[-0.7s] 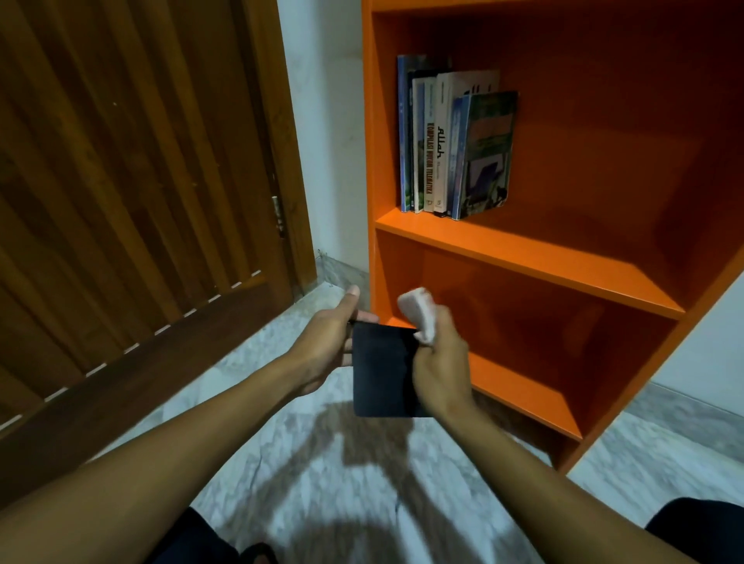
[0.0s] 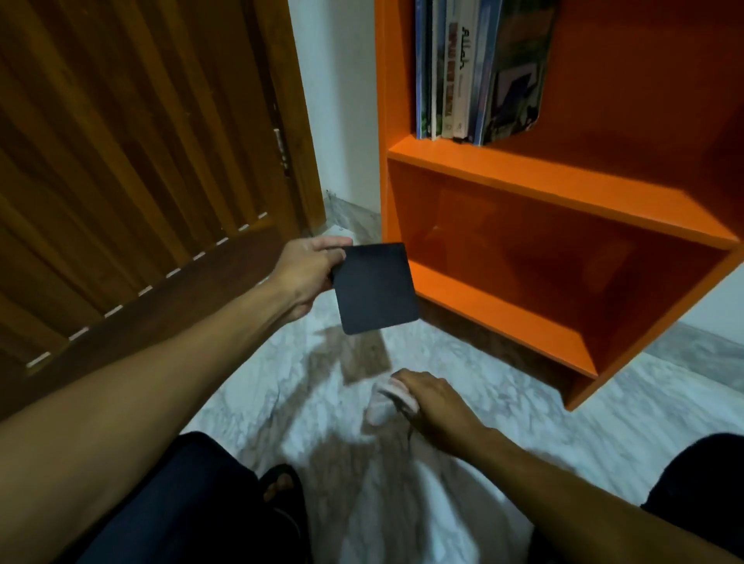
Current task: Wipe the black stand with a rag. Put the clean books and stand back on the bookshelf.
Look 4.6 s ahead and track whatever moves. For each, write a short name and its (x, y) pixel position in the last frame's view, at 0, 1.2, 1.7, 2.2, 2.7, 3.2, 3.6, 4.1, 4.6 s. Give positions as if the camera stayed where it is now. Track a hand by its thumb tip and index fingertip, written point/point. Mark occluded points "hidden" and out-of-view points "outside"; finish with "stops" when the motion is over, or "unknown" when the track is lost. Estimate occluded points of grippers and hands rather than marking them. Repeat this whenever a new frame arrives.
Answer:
black metal book stand: (375, 287) (409, 317) (480, 166) (610, 77) (580, 140) (558, 133) (530, 113) (500, 107) (496, 110)
pale pink checked rag: (391, 399) (442, 458) hidden hidden hidden hidden hidden hidden hidden
bunch of books: (474, 70) (474, 70) (474, 70) (474, 70) (474, 70) (478, 61) (470, 74) (464, 79) (464, 89)
left hand: (339, 257)/(353, 247) (411, 272)/(427, 272) (435, 254)/(455, 247) (534, 153)/(605, 98) (487, 94)/(417, 54) (520, 54)/(421, 28) (509, 49)/(419, 9) (501, 48)/outside (472, 108)/(471, 40)
right hand: (399, 396)/(388, 390) (490, 346)/(492, 355) (492, 117)/(529, 95) (630, 20)/outside (594, 100)/(623, 69) (562, 104)/(596, 68) (511, 118)/(540, 98) (492, 103)/(482, 93) (491, 130)/(486, 138)

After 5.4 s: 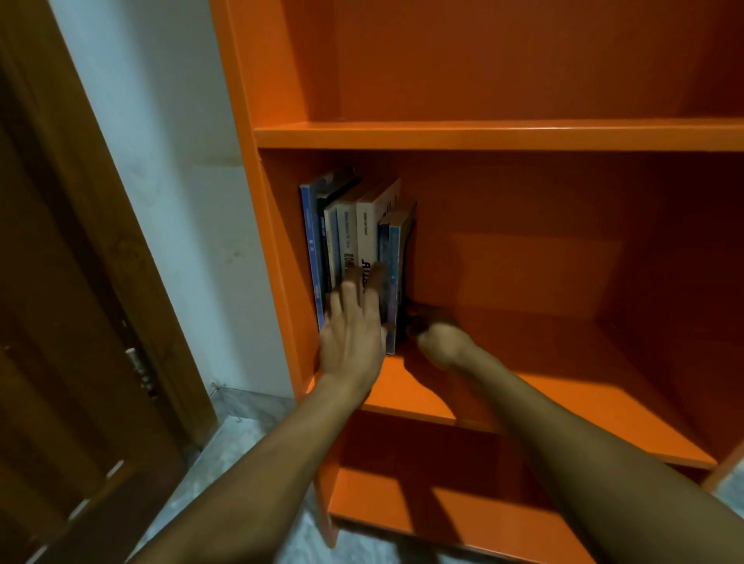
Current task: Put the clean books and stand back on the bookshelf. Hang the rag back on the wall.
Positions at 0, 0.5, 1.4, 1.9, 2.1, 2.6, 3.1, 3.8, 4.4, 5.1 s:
bunch of books: (358, 256) (308, 293) (308, 293) (308, 293) (308, 293) (308, 293) (308, 293) hidden hidden hidden
left hand: (387, 339)/(365, 284) (385, 328)/(376, 263) outside outside outside outside unknown
right hand: (415, 335)/(415, 335) (427, 332)/(411, 325) outside outside outside unknown

